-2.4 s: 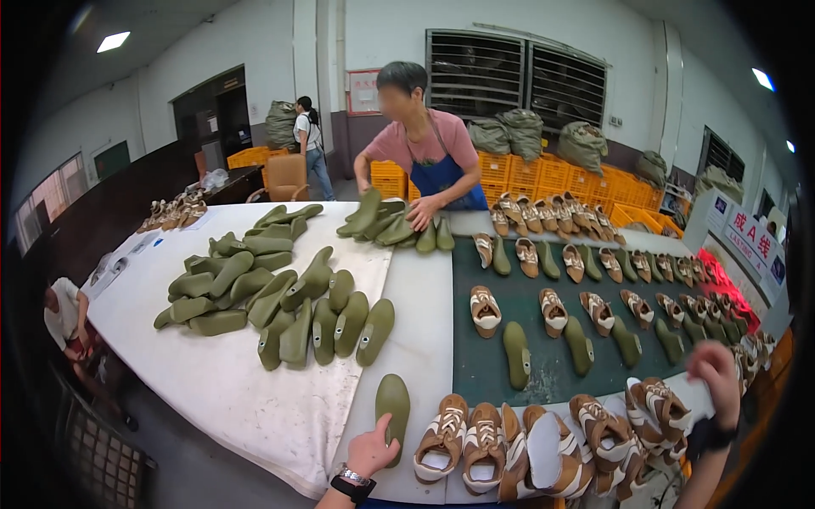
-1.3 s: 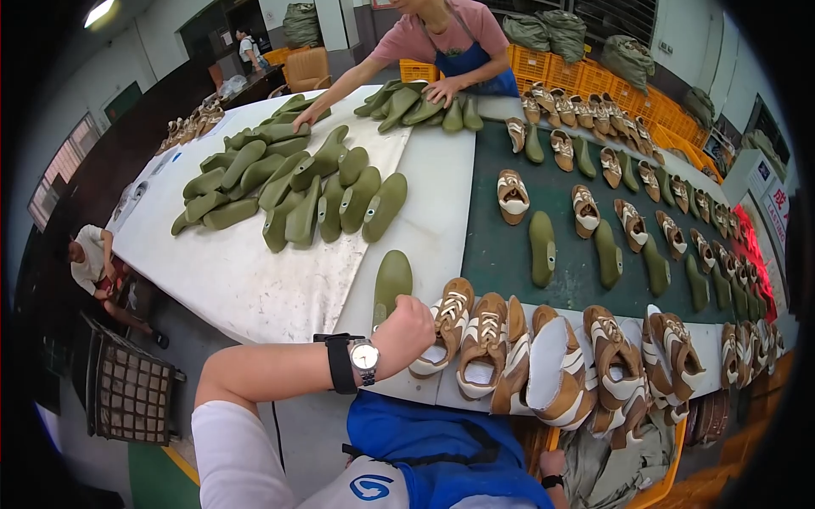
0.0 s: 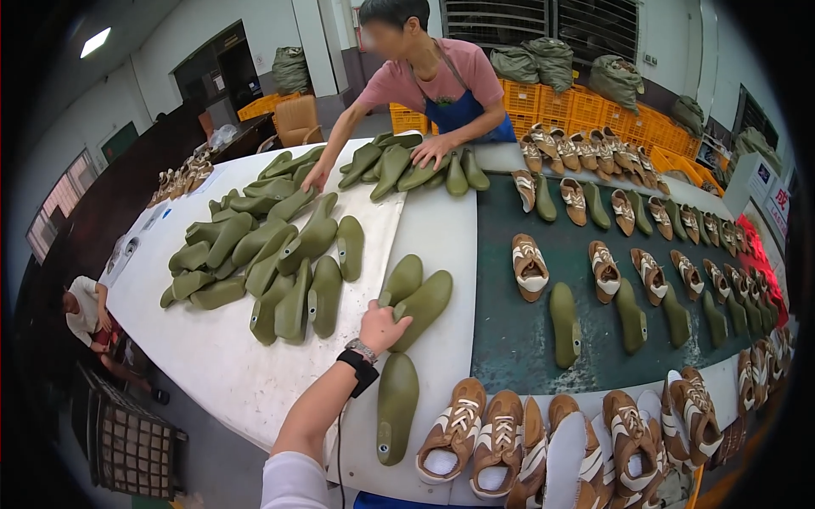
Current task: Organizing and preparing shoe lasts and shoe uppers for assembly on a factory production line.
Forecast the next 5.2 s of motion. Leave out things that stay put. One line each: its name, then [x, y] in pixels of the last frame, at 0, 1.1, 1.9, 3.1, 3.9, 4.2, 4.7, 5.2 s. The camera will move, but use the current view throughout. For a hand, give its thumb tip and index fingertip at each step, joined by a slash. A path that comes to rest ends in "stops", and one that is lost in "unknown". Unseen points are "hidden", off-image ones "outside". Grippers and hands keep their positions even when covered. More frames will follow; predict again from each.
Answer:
green shoe last: [424, 308] [449, 322] [449, 322] [449, 322] [454, 325] [480, 321] [503, 321] [524, 324]
green shoe last: [402, 281] [432, 298] stops
green shoe last: [326, 295] [324, 292] [371, 291] stops
green shoe last: [293, 304] [293, 304] [333, 303] [344, 296] stops
left hand: [409, 319]/[391, 317] [323, 308]/[308, 286] [340, 327]/[326, 294] [298, 327]/[290, 325] [408, 340]/[411, 304] [477, 335]/[479, 310] [523, 354]/[524, 330] unknown
right hand: outside outside outside [575, 494]/[581, 487] outside outside outside outside

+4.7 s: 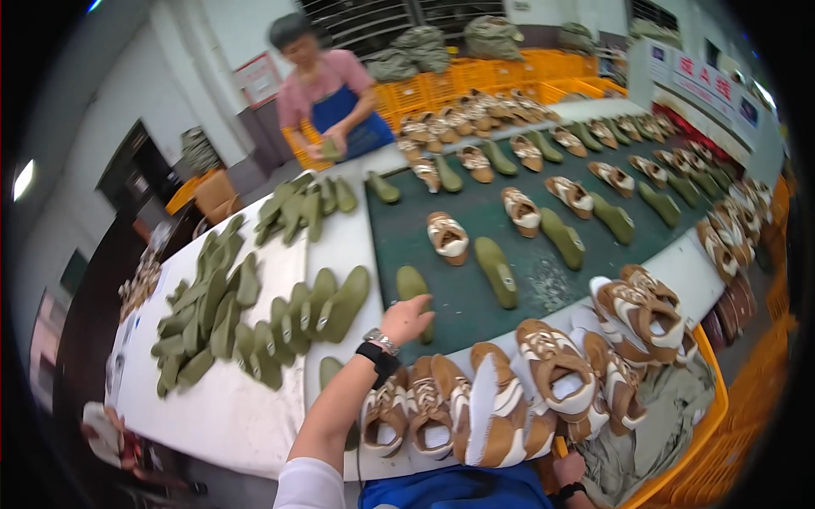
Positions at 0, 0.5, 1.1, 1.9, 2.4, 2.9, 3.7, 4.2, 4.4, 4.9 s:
green shoe last: [414, 296] [437, 295] stops
brown and white shoe upper: [507, 412] [507, 412] [507, 412] [507, 412] [508, 404] [458, 398] [453, 387] [457, 395] [450, 393] [447, 401]
left hand: [433, 317]/[428, 296] outside unknown
right hand: [559, 459]/[566, 460] [575, 449]/[580, 448] [576, 452]/[581, 449] [563, 470]/[575, 458] [528, 440]/[539, 422] [440, 484]/[446, 467] [445, 434]/[433, 418] [439, 453]/[426, 453] [443, 437]/[434, 433] [467, 431]/[472, 428]

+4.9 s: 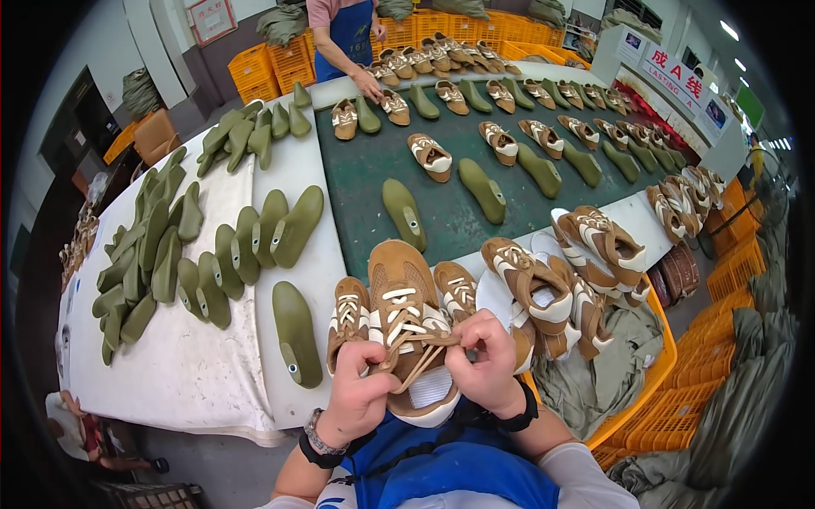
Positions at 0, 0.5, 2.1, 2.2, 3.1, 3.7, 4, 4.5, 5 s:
brown and white shoe upper: [411, 326] [421, 312] [390, 174] stops
brown and white shoe upper: [527, 280] [527, 280] [527, 280] [527, 280] [393, 313] [404, 334] [404, 329] [409, 329] [380, 320]
left hand: [390, 384]/[400, 381] [414, 396]/[392, 353] [401, 370]/[411, 338] [413, 388]/[423, 357] [391, 359]/[354, 314] [394, 372]/[380, 341] [391, 367]/[378, 337] [371, 362]/[351, 329] [374, 369]/[378, 348]
right hand: [452, 346]/[462, 340] [445, 337]/[449, 333] [537, 391]/[536, 374] [546, 371]/[548, 345] [397, 406]/[385, 386] [413, 362]/[399, 344] [413, 357]/[402, 343] [416, 370]/[406, 373] [396, 355]/[394, 350]

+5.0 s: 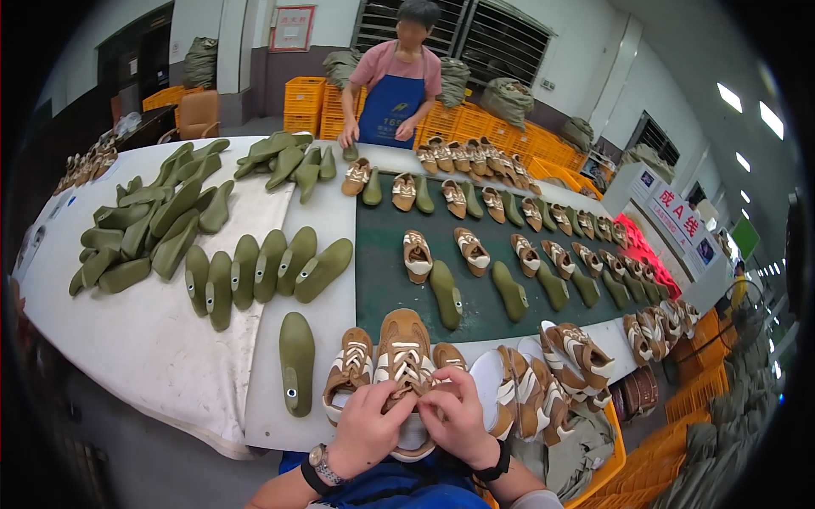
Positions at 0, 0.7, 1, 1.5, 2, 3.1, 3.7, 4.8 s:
green shoe last: [297, 363] [297, 363] [297, 363] [297, 363] [297, 363] [282, 351] [373, 290] [410, 294]
brown and white shoe upper: [405, 375] [401, 376] [396, 377] [390, 389] [383, 386] [507, 347] [540, 369] [461, 231]
left hand: [398, 413]/[412, 396] [392, 411]/[403, 397] [383, 407]/[396, 394] [398, 428]/[406, 429] [383, 404]/[376, 403] [270, 366]/[268, 348] [373, 297]/[373, 283] [306, 309]/[313, 304]
right hand: [420, 405]/[424, 400] [411, 411]/[413, 402] [417, 407]/[419, 391] [438, 395]/[438, 388] [405, 424]/[403, 409] [521, 392]/[541, 381] [549, 429]/[565, 414] [471, 236]/[478, 230]

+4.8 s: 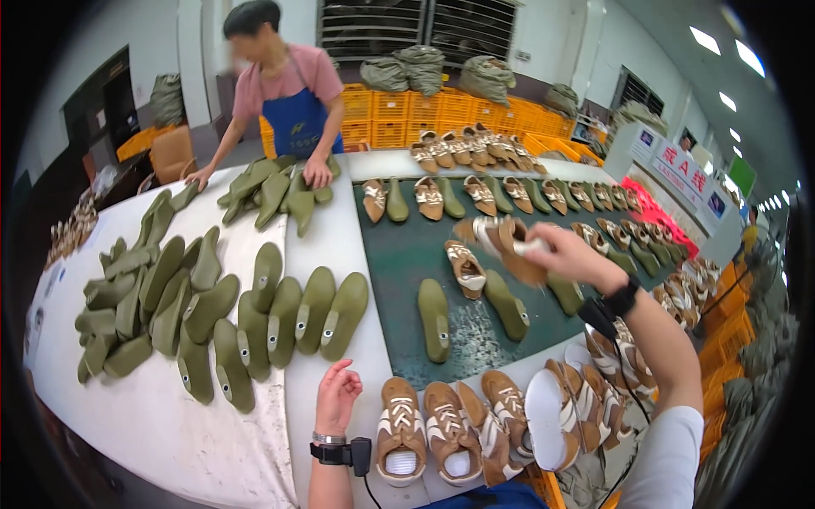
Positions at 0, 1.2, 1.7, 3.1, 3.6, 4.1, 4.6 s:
brown and white shoe upper: [504, 246] [466, 266] [555, 295] [475, 435] [471, 452] [473, 445] [434, 329]
left hand: [344, 371]/[350, 362] [350, 398]/[364, 377] [340, 391]/[351, 370] [473, 473]/[447, 432] [474, 491]/[450, 450] [454, 474]/[435, 436] [424, 323]/[422, 316]
right hand: [528, 259]/[531, 248] [473, 270]/[478, 270] [582, 319]/[579, 304] [630, 482]/[629, 476] unknown

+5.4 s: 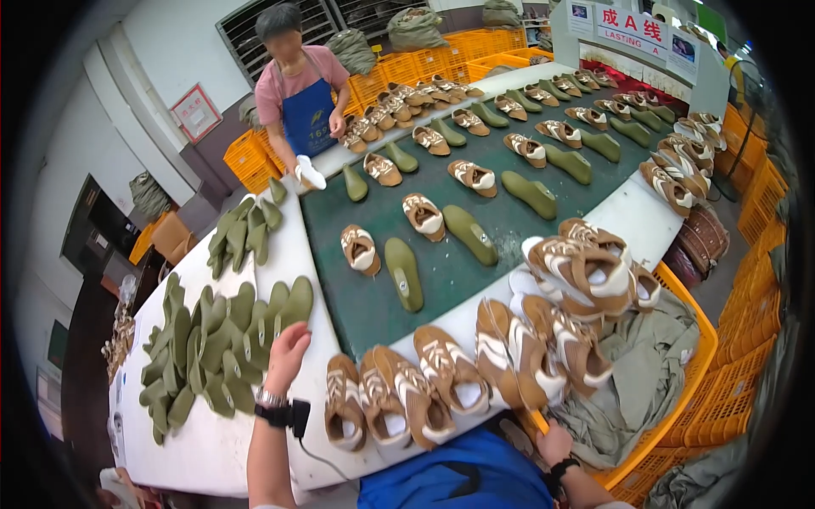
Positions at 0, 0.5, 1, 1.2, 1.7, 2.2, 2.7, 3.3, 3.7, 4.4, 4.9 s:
brown upper with white sole: hidden hidden hidden hidden [516, 436] [516, 436] [516, 436] [510, 432] [518, 467] [470, 469] [460, 482]
left hand: [308, 339]/[306, 326] [313, 470]/[303, 460] [314, 452]/[298, 442] [319, 460]/[309, 446] [318, 462]/[308, 446] [352, 508]/[365, 496] [432, 507]/[432, 503] [495, 429]/[499, 412] [495, 466]/[494, 460] [459, 490]/[450, 478] outside/[417, 506]
right hand: [540, 433]/[549, 429] [543, 428]/[550, 420] [547, 430]/[558, 425] [548, 433]/[560, 429] [543, 444]/[562, 429] outside outside outside outside outside outside/[492, 508]

